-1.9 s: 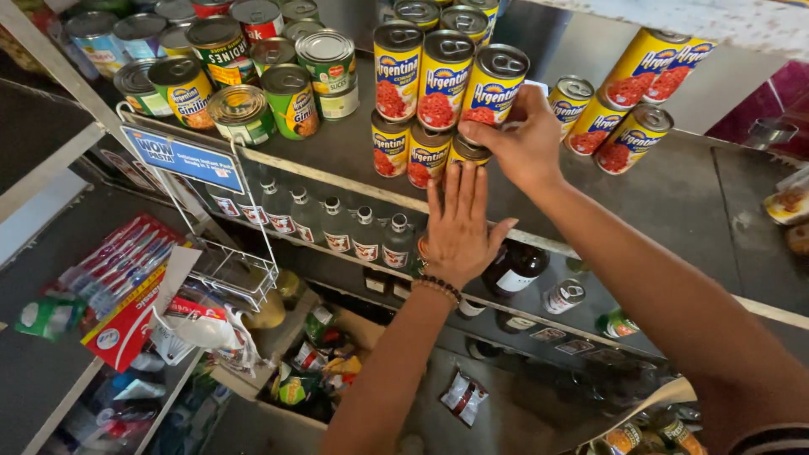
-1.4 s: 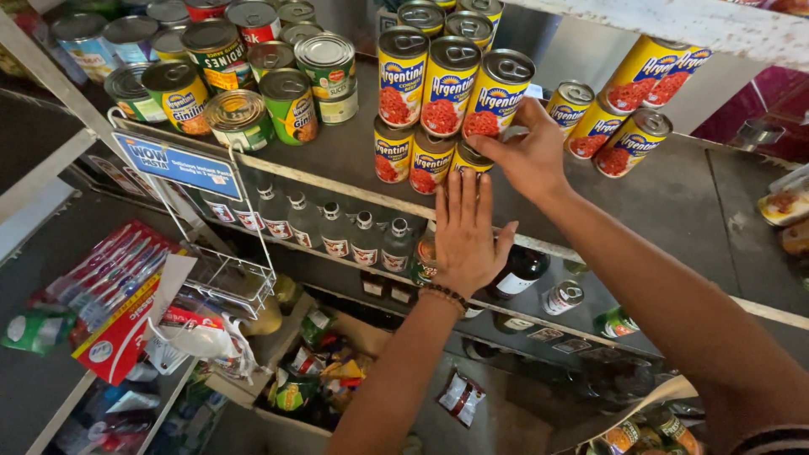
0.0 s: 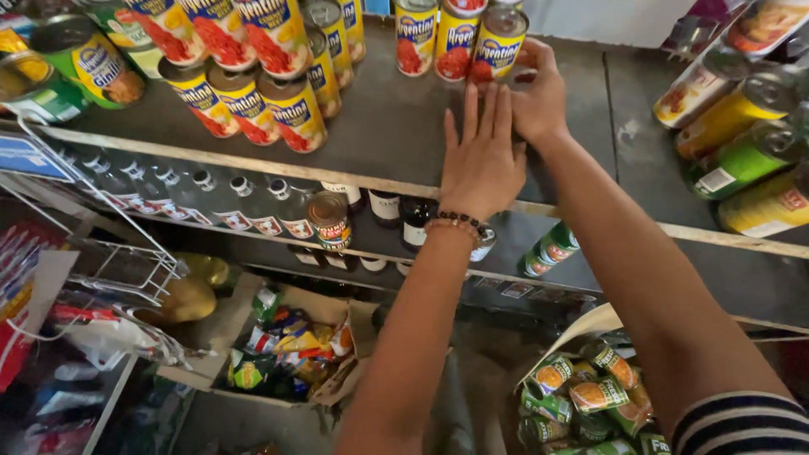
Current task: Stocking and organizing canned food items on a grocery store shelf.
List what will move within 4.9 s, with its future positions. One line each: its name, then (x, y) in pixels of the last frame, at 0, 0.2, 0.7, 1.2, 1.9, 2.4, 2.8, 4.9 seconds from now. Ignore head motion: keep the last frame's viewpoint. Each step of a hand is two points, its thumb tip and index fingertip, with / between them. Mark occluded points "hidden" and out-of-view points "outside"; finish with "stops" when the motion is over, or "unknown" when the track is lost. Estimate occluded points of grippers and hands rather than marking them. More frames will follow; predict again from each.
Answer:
yellow Argentina corned beef can: (498, 45) (495, 47) (497, 49) (505, 68) (362, 3) outside outside outside
left hand: (521, 147)/(500, 87) (517, 149)/(503, 89) (511, 152)/(494, 82) (502, 164)/(477, 106) (449, 147)/(406, 75) (451, 152)/(403, 86) (452, 152)/(403, 88) (456, 154)/(433, 92)
right hand: (495, 81)/(524, 46) (474, 83)/(505, 45) (493, 75)/(508, 54) (505, 70)/(529, 22) outside (368, 11)/outside (361, 40)/(350, 6) outside

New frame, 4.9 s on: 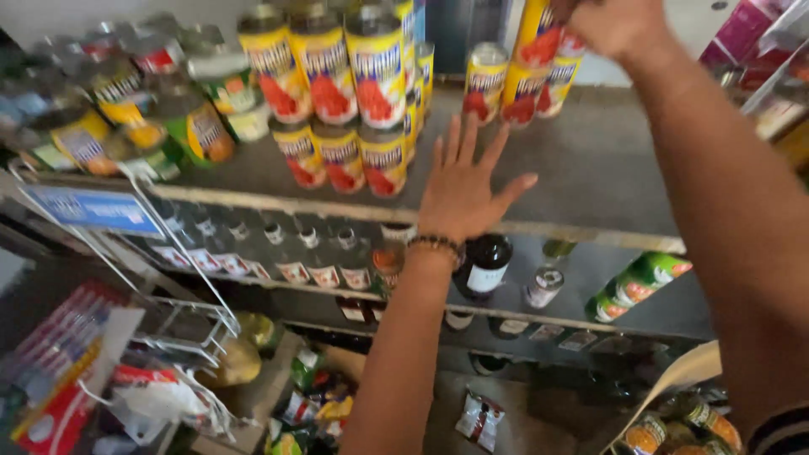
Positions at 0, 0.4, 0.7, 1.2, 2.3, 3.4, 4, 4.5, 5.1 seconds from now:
yellow Argentina corned beef can: (541, 32) outside (444, 38) outside stops
yellow Argentina corned beef can: (522, 94) (522, 94) (522, 94) (522, 94) (529, 90) (446, 135) (441, 137) (446, 141) (456, 172)
yellow Argentina corned beef can: (571, 40) (571, 40) hidden hidden hidden hidden hidden hidden (597, 9)
left hand: (531, 179)/(500, 122) (537, 180)/(500, 120) (533, 187)/(496, 126) (534, 188)/(496, 125) (533, 187)/(494, 130) (430, 198)/(413, 183) (433, 203)/(416, 180) (459, 223)/(420, 187) (436, 233)/(411, 206)
right hand: (554, 5)/outside outside (504, 18)/outside (472, 39)/(475, 21) (474, 56)/(474, 32) (468, 141)/(462, 83) (468, 140)/(454, 83) (476, 151)/(470, 80) (609, 16)/outside

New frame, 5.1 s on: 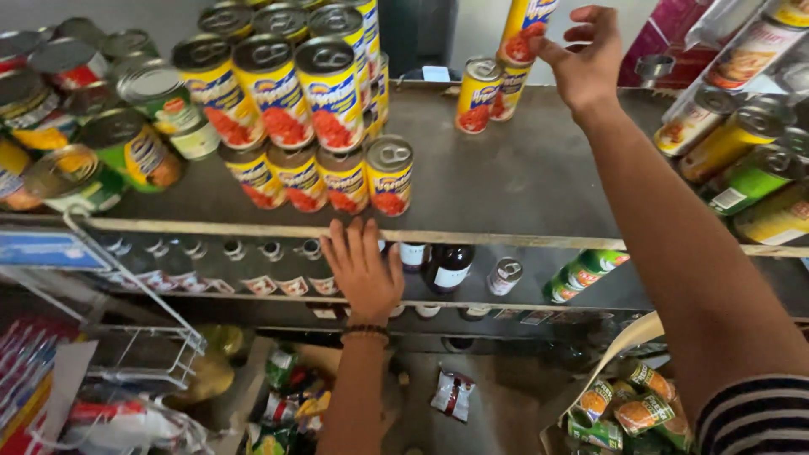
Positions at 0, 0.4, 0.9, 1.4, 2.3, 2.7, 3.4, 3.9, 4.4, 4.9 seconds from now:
yellow Argentina corned beef can: (526, 30) (524, 33) (515, 38) (481, 80) (420, 154) hidden hidden (452, 104) stops
yellow Argentina corned beef can: (478, 95) (478, 95) (478, 95) (478, 95) (478, 95) (478, 95) (481, 113) (451, 120) (431, 94) (435, 85)
left hand: (394, 244)/(368, 221) (395, 250)/(370, 231) (463, 235)/(443, 194) (440, 125)/(432, 115) (443, 112)/(430, 107) (459, 93)/(448, 94) (500, 100)/(493, 57) (516, 58)/(475, 91) (507, 30)/(457, 86) (516, 29)/(455, 73)
right hand: (537, 37)/(576, 16) (523, 31)/(528, 14) (548, 16)/(550, 9) (426, 127)/(437, 96) (423, 167)/(421, 151) (472, 135)/(480, 119) (487, 140)/(490, 109) (452, 142)/(451, 120) (433, 122)/(432, 106) (437, 113)/(434, 99)

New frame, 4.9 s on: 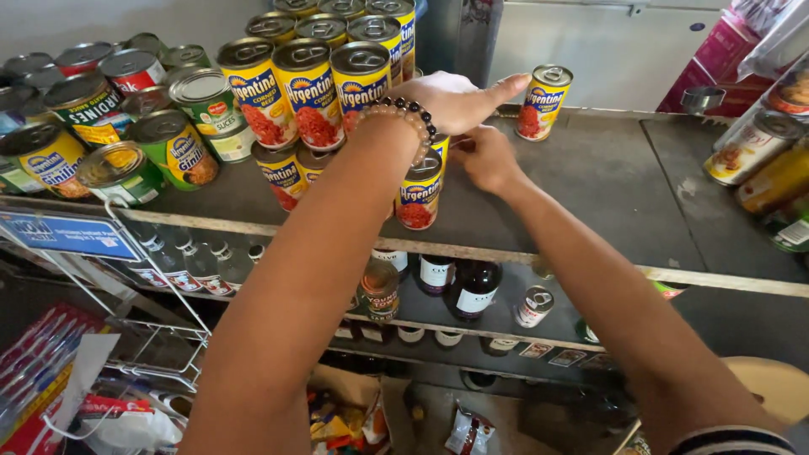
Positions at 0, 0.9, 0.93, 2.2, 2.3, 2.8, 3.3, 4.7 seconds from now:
yellow Argentina corned beef can: (445, 133) hidden hidden hidden hidden (423, 123) stops
yellow Argentina corned beef can: (544, 102) (541, 140) (542, 141) (469, 127) (464, 123) (432, 100) stops
left hand: (526, 83)/(468, 119) (557, 100)/(551, 95) (558, 98)/(553, 91) (550, 73)/(487, 110) (545, 78)/(476, 117) (676, 416)/(667, 352) outside outside
right hand: (452, 155)/(450, 141) (507, 152)/(539, 131) (507, 151)/(540, 130) (473, 140)/(470, 123) (485, 124)/(481, 112) (627, 368)/(641, 334) outside outside

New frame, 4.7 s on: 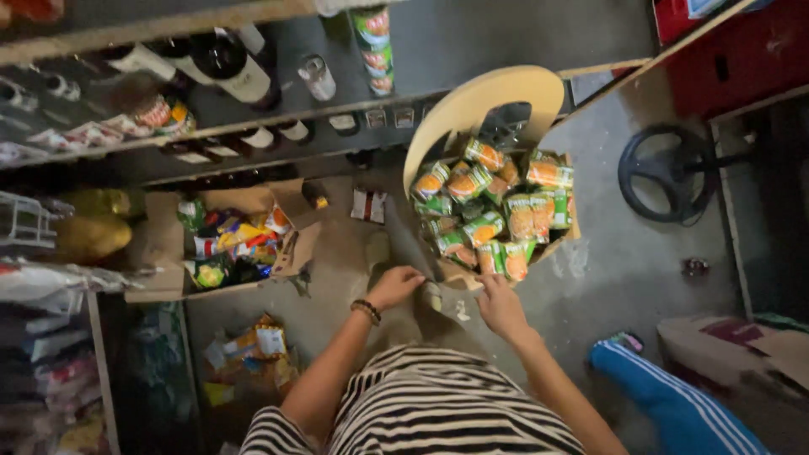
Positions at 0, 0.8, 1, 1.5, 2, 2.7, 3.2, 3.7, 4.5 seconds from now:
green and orange Fresca tuna can: hidden hidden hidden hidden (435, 176) (376, 113) outside outside outside
left hand: (423, 279)/(420, 277) (435, 210)/(428, 187) (431, 207)/(420, 184) (430, 188)/(416, 164) (432, 199)/(426, 171) (394, 139)/(357, 77) (205, 65)/(119, 9) (163, 70)/(92, 21) (173, 80)/(93, 19)
right hand: (479, 296)/(478, 278) (447, 242)/(448, 228) (454, 233)/(458, 218) (458, 222)/(463, 207) (451, 201)/(464, 196) (385, 111)/(399, 91) outside outside outside

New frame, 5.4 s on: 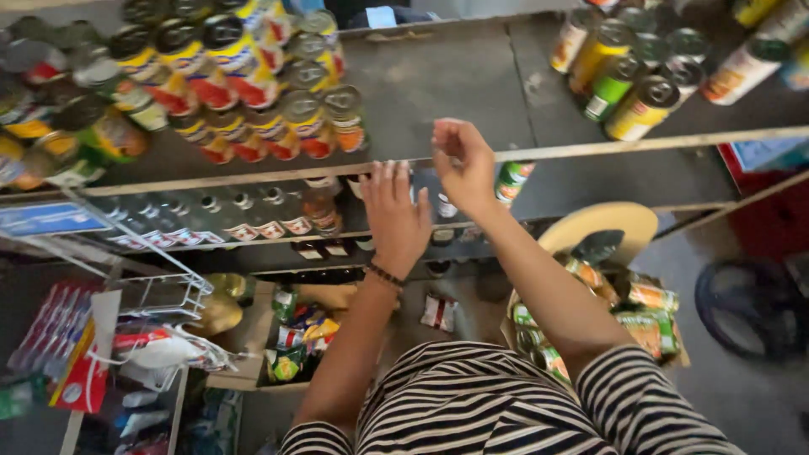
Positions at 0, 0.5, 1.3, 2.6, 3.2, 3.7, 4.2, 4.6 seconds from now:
green Fresca tuna can: hidden (579, 284) (567, 288) (555, 280) (476, 252) (416, 183) (423, 107) (423, 113)
left hand: (424, 190)/(403, 162) (533, 280)/(531, 277) (559, 308)/(548, 283) (565, 308)/(537, 283) (482, 281)/(447, 256) (425, 215)/(387, 192) (431, 137)/(401, 113) (427, 147)/(404, 120)
right hand: (437, 152)/(436, 128) (596, 277)/(587, 261) (585, 344)/(583, 331) (570, 276)/(560, 274) (486, 255)/(483, 249) (415, 196)/(425, 167) (426, 112)/(430, 85) (424, 128)/(429, 90)

